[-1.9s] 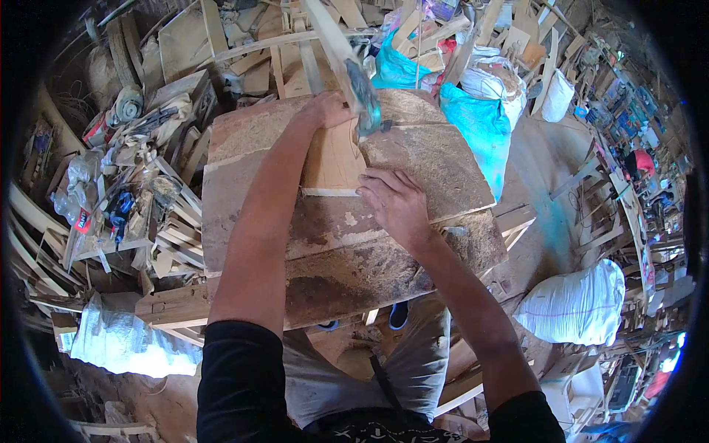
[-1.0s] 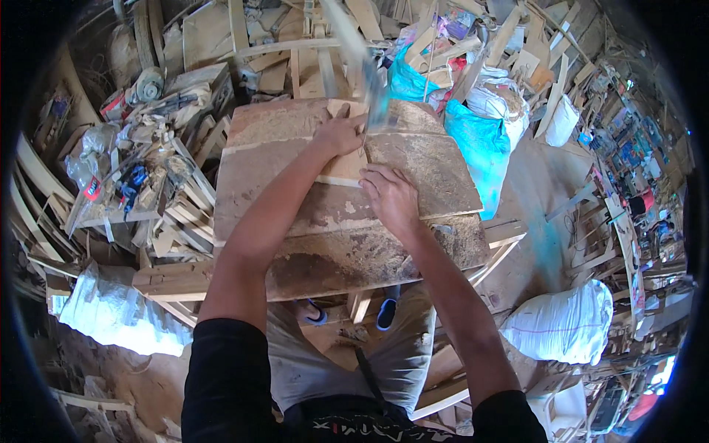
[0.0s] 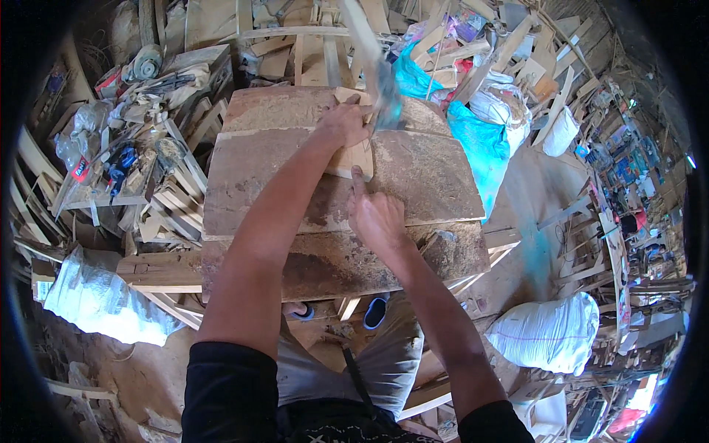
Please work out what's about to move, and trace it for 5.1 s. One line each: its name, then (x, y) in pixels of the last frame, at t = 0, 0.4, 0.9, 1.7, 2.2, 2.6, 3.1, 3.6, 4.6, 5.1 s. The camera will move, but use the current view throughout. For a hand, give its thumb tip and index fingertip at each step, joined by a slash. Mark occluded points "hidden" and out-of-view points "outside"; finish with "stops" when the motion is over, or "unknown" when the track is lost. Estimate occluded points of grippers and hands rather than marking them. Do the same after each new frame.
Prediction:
curved wooden board: (352, 150) (353, 147) (351, 145) (348, 143) (346, 139) (345, 137) (335, 137) (327, 118) (349, 133) (360, 135)
left hand: (370, 126)/(368, 112) (367, 126)/(370, 107) (366, 124)/(370, 107) (368, 121)/(363, 102) (368, 120)/(360, 101) (358, 115)/(350, 99) (346, 116)/(340, 104) (343, 98)/(338, 88) (360, 115)/(350, 99) (376, 116)/(371, 100)
right hand: (352, 202)/(360, 168) (352, 203)/(359, 166) (350, 199)/(358, 164) (347, 196)/(359, 160) (340, 190)/(356, 159) (338, 190)/(354, 158) (325, 185)/(325, 189) (302, 164)/(302, 168) (339, 174)/(339, 168) (356, 243)/(365, 203)

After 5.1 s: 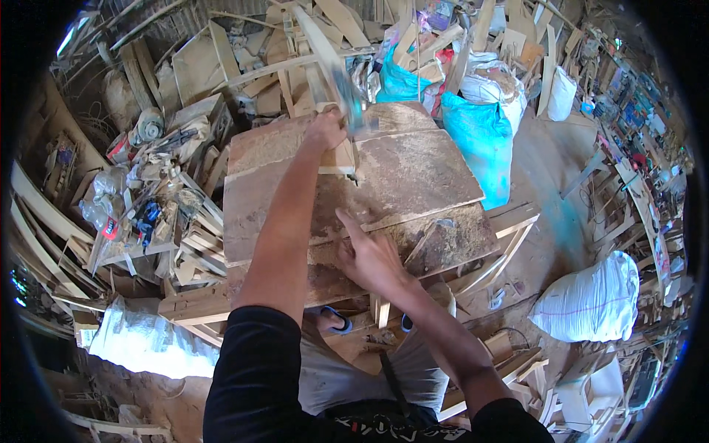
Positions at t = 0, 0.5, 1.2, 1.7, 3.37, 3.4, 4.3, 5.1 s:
curved wooden board: (338, 150) (271, 160) (299, 275) (290, 268) (364, 232) (364, 230) (362, 221) (363, 217)
narrow wooden offcut: hidden (296, 123) (295, 180) (498, 299) hidden hidden hidden hidden
left hand: (347, 129)/(339, 115) (286, 140)/(277, 112) (274, 253)/(279, 229) (267, 306)/(245, 250) (322, 159)/(304, 142) (322, 158)/(305, 141) (323, 154)/(309, 137) (325, 150)/(312, 136)
right hand: (348, 251)/(346, 212) (420, 327)/(420, 305) (298, 215)/(307, 215) (492, 316)/(492, 317) (361, 307)/(366, 232) (360, 305)/(366, 231) (358, 297)/(365, 226) (358, 294)/(363, 222)

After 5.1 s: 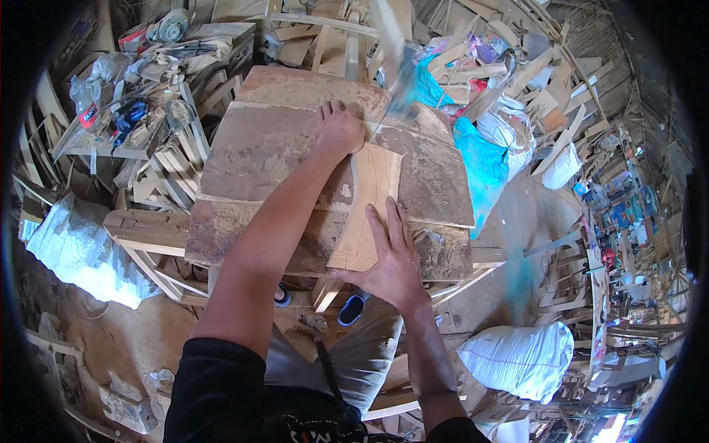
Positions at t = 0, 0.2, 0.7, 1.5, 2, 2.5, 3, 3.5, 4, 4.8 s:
curved wooden board: (369, 203) (368, 202) (368, 200) (370, 198) (370, 196) (369, 194) (370, 192) (369, 191) (367, 188) (366, 186)
left hand: (358, 124)/(351, 105) (358, 124)/(351, 104) (358, 123)/(351, 104) (356, 122)/(352, 101) (356, 120)/(353, 100) (354, 117)/(351, 102) stops

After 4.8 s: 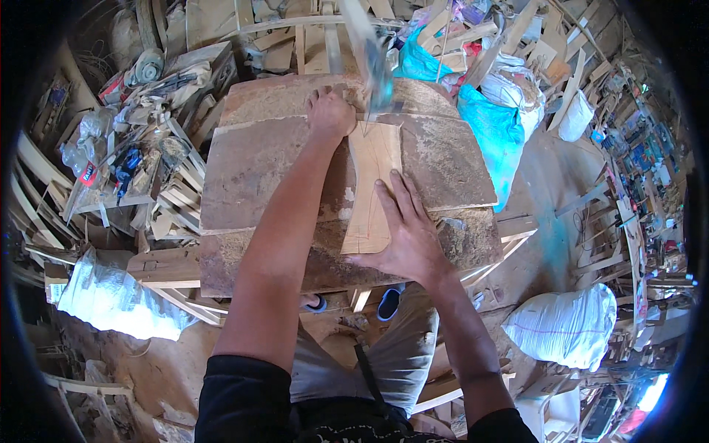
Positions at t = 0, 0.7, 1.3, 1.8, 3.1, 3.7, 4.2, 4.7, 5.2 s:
curved wooden board: (373, 182) (371, 178) (372, 176) (371, 171) (366, 166) (361, 165) (357, 161) stops
left hand: (347, 107)/(334, 95) (346, 104)/(335, 94) (350, 102)/(337, 92) (346, 99)/(340, 84) (349, 93)/(340, 80) (347, 91)/(342, 78) (344, 91)/(342, 76) (352, 88)/(349, 77) (359, 87)/(356, 78)

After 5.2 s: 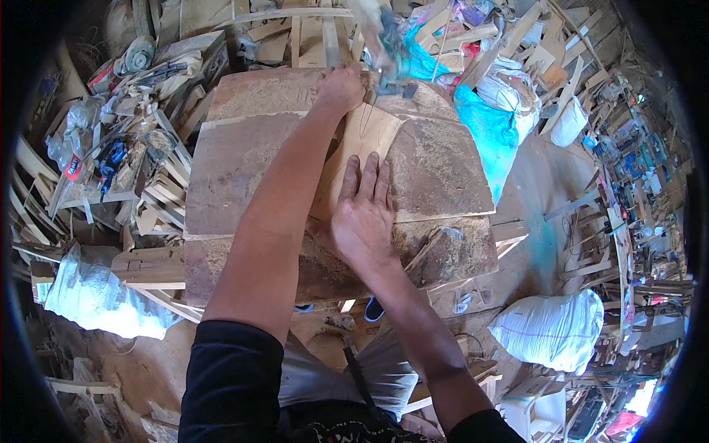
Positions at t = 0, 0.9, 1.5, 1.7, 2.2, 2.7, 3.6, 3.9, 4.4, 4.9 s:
left hand: (357, 84)/(355, 74) (363, 84)/(359, 79) (367, 96)/(361, 92) (362, 95)/(357, 89) (351, 95)/(342, 90) (343, 92)/(339, 90) (347, 89)/(345, 88) (344, 96)/(345, 89) (349, 90)/(350, 86) (347, 88)/(350, 84)
right hand: (346, 200)/(362, 161) (309, 202)/(356, 155) (345, 186)/(379, 163) (349, 187)/(379, 160) (365, 175)/(384, 152) (373, 176)/(385, 153) (377, 170)/(386, 148) (375, 171)/(384, 148) (379, 165)/(386, 146) (379, 162)/(387, 143)

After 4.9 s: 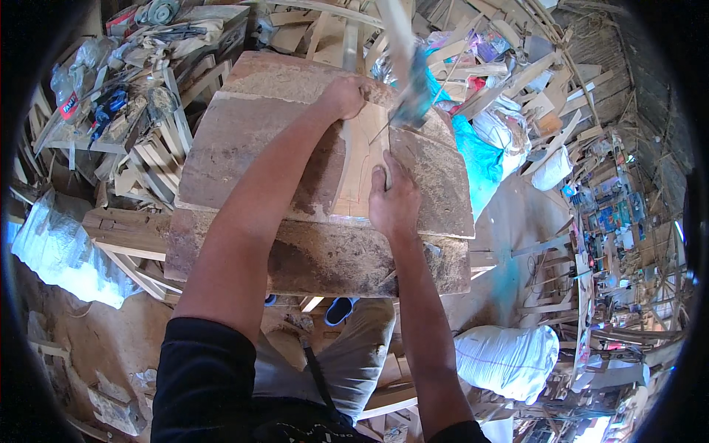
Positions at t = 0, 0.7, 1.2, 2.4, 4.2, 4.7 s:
left hand: (360, 93)/(363, 90) (358, 89)/(358, 86) (358, 87)/(360, 84) (377, 115)/(384, 109) (348, 101)/(358, 96) (356, 99)/(368, 97)
right hand: (379, 170)/(389, 154) (380, 167)/(387, 151) (379, 164)/(386, 149) (378, 161)/(389, 145) (385, 147)/(386, 132) (385, 147)/(385, 132)

